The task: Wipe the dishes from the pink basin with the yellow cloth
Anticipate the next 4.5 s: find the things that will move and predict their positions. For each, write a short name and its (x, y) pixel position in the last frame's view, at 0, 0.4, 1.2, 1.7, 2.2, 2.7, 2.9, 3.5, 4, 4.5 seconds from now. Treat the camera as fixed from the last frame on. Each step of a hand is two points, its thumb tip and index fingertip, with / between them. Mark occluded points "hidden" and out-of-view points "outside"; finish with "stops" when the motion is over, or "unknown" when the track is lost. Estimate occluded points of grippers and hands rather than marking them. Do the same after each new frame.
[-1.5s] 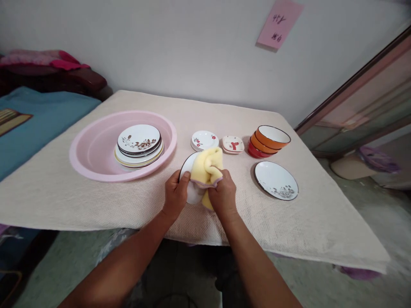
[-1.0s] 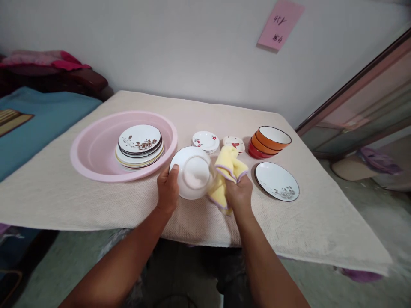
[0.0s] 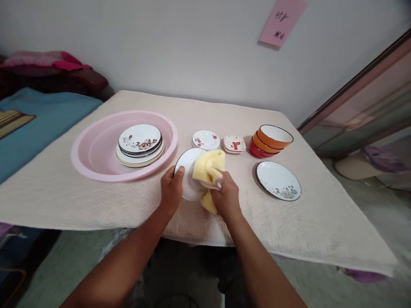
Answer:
white floral plate with dark rim: (192, 175) (189, 172) (182, 168) (203, 177) (190, 170) (187, 171) (189, 168) (209, 175) (189, 158) (185, 151)
yellow cloth with purple trim: (209, 172) (202, 170) (197, 173) (218, 167) (193, 178) (201, 179) (208, 177) (236, 177) (240, 182) (264, 183)
left hand: (182, 167)/(186, 172) (198, 181)/(196, 180) (170, 162)/(175, 163) (200, 180)/(200, 188) (181, 169)/(183, 171) (182, 165)/(186, 169) (190, 167)/(194, 172) (197, 173)/(199, 171) (181, 162)/(178, 156) (179, 166)/(175, 151)
right hand: (213, 181)/(212, 170) (208, 187)/(207, 168) (196, 192)/(195, 176) (224, 168)/(223, 158) (188, 201)/(184, 185) (200, 194)/(195, 181) (210, 189)/(208, 176) (228, 176)/(233, 164) (248, 171)/(247, 166) (275, 177)/(274, 171)

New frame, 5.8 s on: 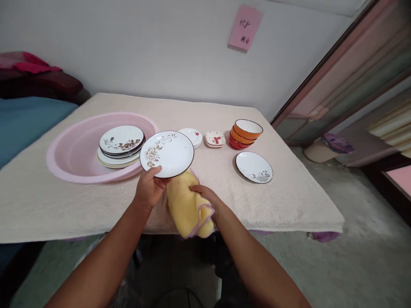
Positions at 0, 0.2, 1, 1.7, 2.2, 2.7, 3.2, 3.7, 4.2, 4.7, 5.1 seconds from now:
white floral plate with dark rim: (167, 154) (166, 154) (164, 156) (160, 153) (183, 163) (183, 173) (182, 168) (182, 169) (184, 170) (187, 171) (187, 169)
yellow cloth with purple trim: (189, 205) (202, 197) (190, 219) (190, 231) (228, 173) (196, 159) (196, 164) (198, 166) (195, 172) (201, 175) (202, 163)
left hand: (163, 167)/(160, 154) (163, 167)/(158, 154) (157, 168)/(155, 155) (158, 166)/(154, 153) (180, 175)/(179, 165) (183, 183)/(186, 182) (179, 182)/(180, 174) (179, 179)/(181, 173) (187, 180)/(185, 176) (189, 181)/(189, 177) (185, 181)/(186, 174)
right hand: (191, 187)/(186, 192) (207, 182)/(201, 185) (187, 200)/(181, 197) (188, 212)/(181, 210) (239, 164)/(233, 158) (193, 176)/(194, 161) (193, 173)/(200, 163) (204, 171)/(203, 165) (195, 173)/(192, 171) (197, 169)/(202, 163) (203, 175)/(201, 160)

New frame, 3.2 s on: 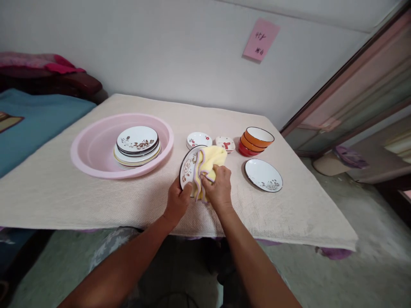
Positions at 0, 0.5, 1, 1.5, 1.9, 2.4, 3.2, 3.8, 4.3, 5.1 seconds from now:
white floral plate with dark rim: (195, 169) (194, 171) (195, 172) (198, 173) (199, 171) (179, 157) (200, 169) (193, 163) (208, 180) (196, 166)
yellow cloth with purple trim: (208, 167) (209, 169) (207, 175) (212, 178) (213, 166) (224, 187) (217, 167) (233, 184) (221, 174) (231, 182)
left hand: (191, 183)/(193, 175) (191, 180)/(192, 174) (198, 181)/(195, 177) (201, 183)/(200, 179) (197, 182)/(197, 176) (177, 170)/(174, 162) (195, 180)/(196, 172) (187, 174)/(186, 167) (211, 194)/(210, 185) (193, 183)/(193, 170)
right hand: (204, 176)/(212, 167) (215, 175)/(214, 168) (207, 175)/(203, 173) (209, 172)/(213, 167) (214, 179)/(212, 164) (228, 185)/(221, 182) (220, 178)/(214, 163) (235, 178)/(232, 174) (222, 175)/(218, 167) (236, 180)/(230, 174)

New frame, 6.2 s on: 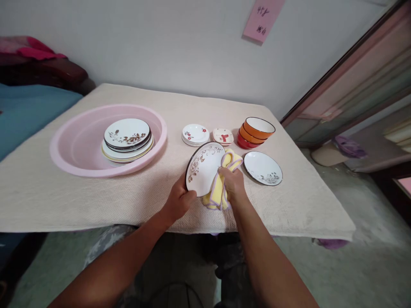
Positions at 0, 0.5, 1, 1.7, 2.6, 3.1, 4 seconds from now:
white floral plate with dark rim: (205, 169) (204, 168) (202, 168) (201, 166) (202, 169) (199, 167) (198, 179)
yellow cloth with purple trim: (222, 181) (222, 181) (221, 181) (222, 181) (220, 181) (219, 182) (206, 162)
right hand: (219, 168)/(220, 168) (218, 168)/(219, 165) (217, 170)/(219, 167) (218, 170)/(219, 166) (216, 169)/(218, 167) (216, 171)/(216, 167) (207, 172)/(204, 159)

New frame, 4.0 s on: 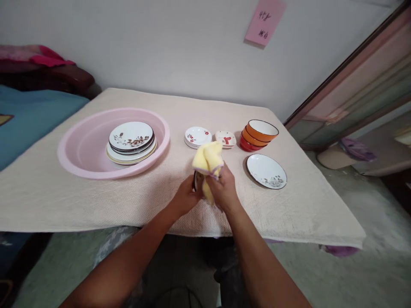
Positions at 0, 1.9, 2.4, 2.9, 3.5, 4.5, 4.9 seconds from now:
white floral plate with dark rim: (200, 182) (228, 215) (201, 165) (199, 156) (200, 158) (200, 161) (209, 170)
yellow cloth with purple trim: (209, 165) hidden (232, 174) (210, 193) (211, 191) (216, 190) (231, 172)
left hand: (206, 192)/(206, 182) (206, 187)/(215, 195) (184, 165)/(188, 164) (188, 167)/(191, 165) (185, 165)/(188, 175) (198, 176)/(199, 180) (202, 184)/(202, 187)

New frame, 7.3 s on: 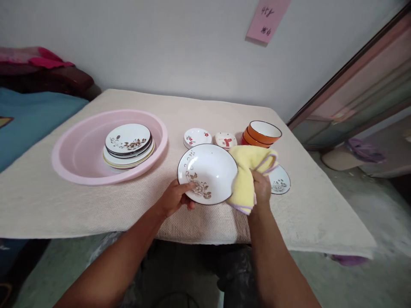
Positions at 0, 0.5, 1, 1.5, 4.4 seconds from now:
white floral plate with dark rim: (207, 174) (222, 191) (208, 170) (200, 167) (298, 178)
yellow cloth with purple trim: (197, 189) (205, 201) (213, 213) (222, 201) hidden
left hand: (196, 184)/(200, 185) (203, 198)/(209, 200) (196, 180)/(200, 178) (191, 176)/(191, 179) (248, 168)/(245, 163)

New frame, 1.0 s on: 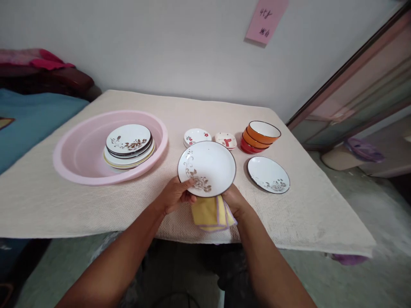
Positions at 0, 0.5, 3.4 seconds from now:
white floral plate with dark rim: (207, 169) (199, 167) (295, 177)
yellow cloth with purple trim: (213, 212) (221, 201) hidden
left hand: (195, 180)/(200, 178) (191, 176)/(191, 179) (246, 167)/(243, 163)
right hand: (208, 185)/(205, 176) (223, 184)/(217, 174) unknown

